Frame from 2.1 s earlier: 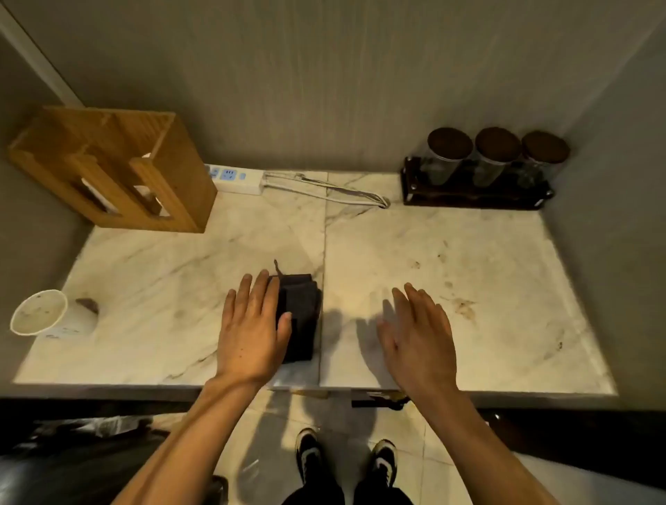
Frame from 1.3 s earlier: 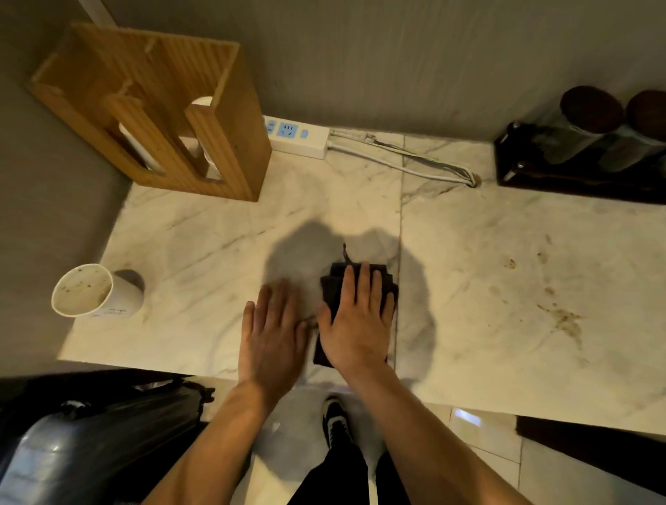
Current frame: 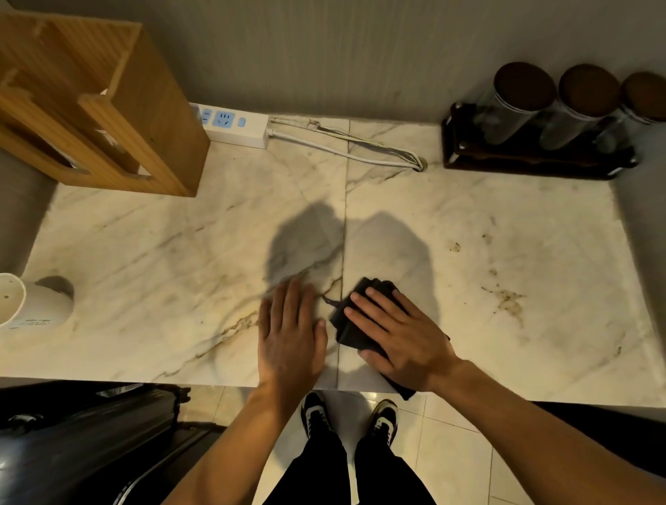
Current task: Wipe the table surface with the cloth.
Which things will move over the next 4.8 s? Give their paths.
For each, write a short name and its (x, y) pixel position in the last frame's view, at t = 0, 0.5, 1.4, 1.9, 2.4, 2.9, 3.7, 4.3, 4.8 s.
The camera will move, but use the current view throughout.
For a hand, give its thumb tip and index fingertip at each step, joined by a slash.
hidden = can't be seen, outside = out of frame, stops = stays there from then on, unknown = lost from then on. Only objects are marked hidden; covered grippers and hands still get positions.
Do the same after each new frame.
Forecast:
dark gray cloth: (387, 335) (390, 280) (395, 215) (409, 221) (418, 254) (420, 305) (445, 352) (458, 330) (454, 288)
left hand: (318, 319)/(306, 288) (346, 302)/(332, 271) (349, 305)/(332, 271) (351, 305)/(333, 272) (349, 304)/(332, 273) (351, 301)/(331, 268) (353, 300)/(342, 270) (390, 295)/(372, 264) (388, 298)/(371, 266)
right hand: (362, 344)/(351, 301) (367, 285)/(358, 249) (371, 201)/(381, 172) (392, 202)/(417, 181) (402, 235)/(428, 214) (404, 285)/(433, 262) (418, 351)/(427, 311) (441, 338)/(428, 300) (437, 291)/(425, 255)

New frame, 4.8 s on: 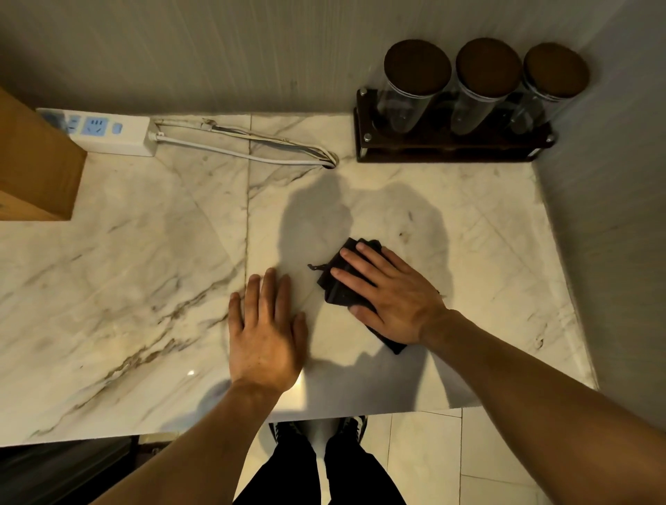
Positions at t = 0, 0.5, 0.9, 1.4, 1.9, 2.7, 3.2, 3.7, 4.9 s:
dark gray cloth: (375, 294) (375, 235) (392, 208) (408, 222) (422, 269) (433, 348) (455, 367) (469, 356) (456, 224)
left hand: (297, 315)/(279, 280) (297, 316)/(279, 281) (297, 316)/(280, 281) (296, 317)/(279, 282) (299, 316)/(280, 282) (298, 315)/(282, 280) (338, 328)/(320, 289) (369, 312)/(350, 277) (367, 309)/(346, 276)
right hand: (352, 302)/(337, 263) (352, 237)/(350, 201) (369, 194)/(384, 165) (397, 207)/(429, 192) (412, 252)/(448, 237) (420, 329)/(456, 309) (429, 358)/(446, 317) (444, 363)/(438, 315) (435, 228)/(431, 192)

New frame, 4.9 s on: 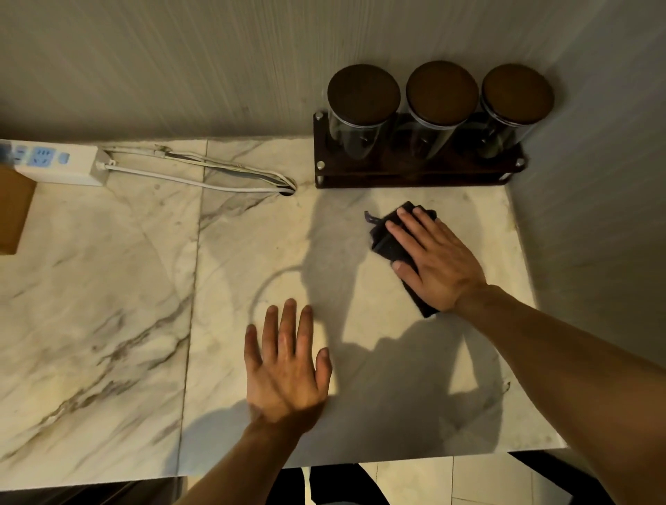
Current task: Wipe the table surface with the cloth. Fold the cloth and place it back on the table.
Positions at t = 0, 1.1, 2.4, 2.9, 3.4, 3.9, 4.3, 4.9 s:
dark gray cloth: (418, 255) (460, 265) (513, 427) (512, 371) (485, 262) (472, 228) (395, 286) outside
left hand: (320, 347)/(301, 310) (321, 350)/(300, 312) (322, 355)/(303, 313) (321, 352)/(303, 312) (321, 350)/(300, 311) (322, 351)/(302, 311) (317, 347)/(301, 303) (218, 358)/(244, 317)
right hand: (395, 259)/(393, 220) (449, 251)/(485, 236) (497, 418)/(506, 370) (502, 356)/(520, 316) (483, 251)/(498, 219) (474, 208)/(473, 187) (390, 254)/(374, 236) (363, 440)/(315, 488)

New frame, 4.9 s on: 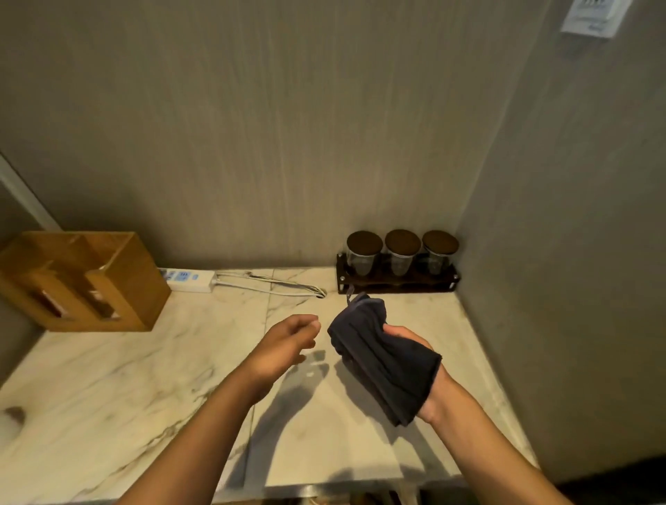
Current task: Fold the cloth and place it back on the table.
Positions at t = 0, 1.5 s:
dark gray cloth: (383, 357) (205, 399)
left hand: (318, 321)/(322, 317) (171, 421)/(179, 411)
right hand: (376, 331)/(362, 344) (238, 369)/(234, 351)

